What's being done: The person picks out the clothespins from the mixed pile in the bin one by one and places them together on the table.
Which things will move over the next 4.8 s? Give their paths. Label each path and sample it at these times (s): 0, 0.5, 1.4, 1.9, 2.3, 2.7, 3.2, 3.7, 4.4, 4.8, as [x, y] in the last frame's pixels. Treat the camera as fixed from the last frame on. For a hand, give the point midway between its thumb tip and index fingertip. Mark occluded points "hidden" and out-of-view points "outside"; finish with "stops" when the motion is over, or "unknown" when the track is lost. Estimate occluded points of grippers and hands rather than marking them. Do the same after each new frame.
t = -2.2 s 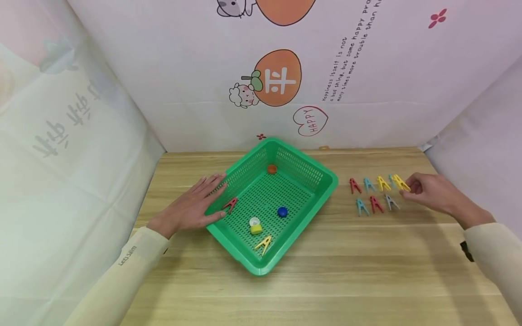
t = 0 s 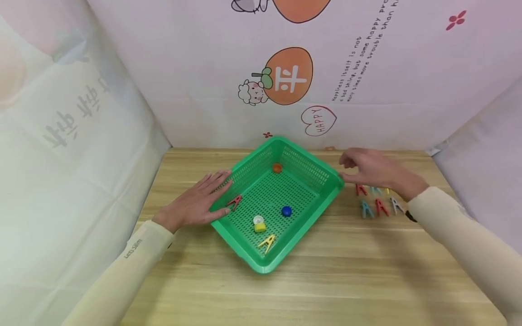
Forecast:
yellow clothespin: [268, 243] [268, 243] [268, 243] [266, 245] [274, 221] [275, 209] [275, 209] [270, 210] [272, 207] [272, 206]
right hand: [346, 171] [302, 187] [265, 231] [262, 238] [268, 215] [284, 206] [287, 209] [281, 213] [282, 204] [283, 207]

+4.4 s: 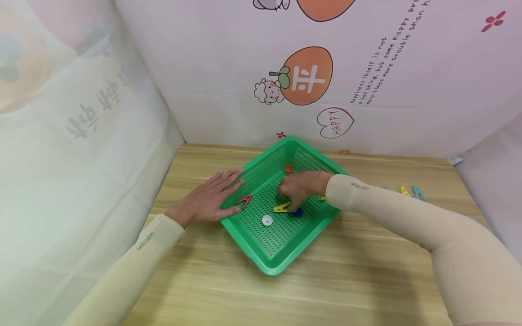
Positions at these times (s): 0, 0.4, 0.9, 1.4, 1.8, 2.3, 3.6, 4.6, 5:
yellow clothespin: [282, 208] [282, 207] [279, 204] [293, 185] [321, 176] [363, 181] [387, 243] stops
right hand: [293, 206] [294, 209] [292, 205] [306, 189] [335, 182] [371, 190] [395, 255] [354, 191] [301, 186]

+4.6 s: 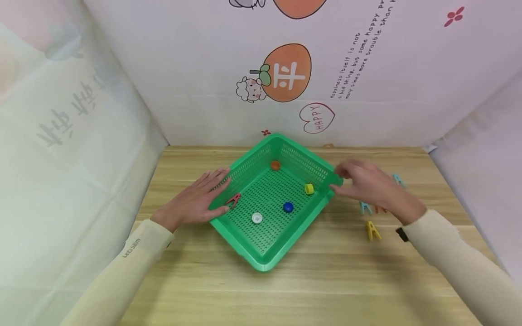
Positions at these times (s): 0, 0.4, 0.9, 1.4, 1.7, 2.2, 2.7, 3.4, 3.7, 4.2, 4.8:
red clothespin: [234, 200] [234, 200] [234, 200] [234, 199] [253, 193] [267, 188] [259, 192] [268, 182] [289, 176] [341, 171] [384, 189]
right hand: [339, 182] [287, 181] [256, 195] [244, 204] [261, 199] [282, 189] [269, 194] [280, 185] [300, 179] [349, 178] [392, 198]

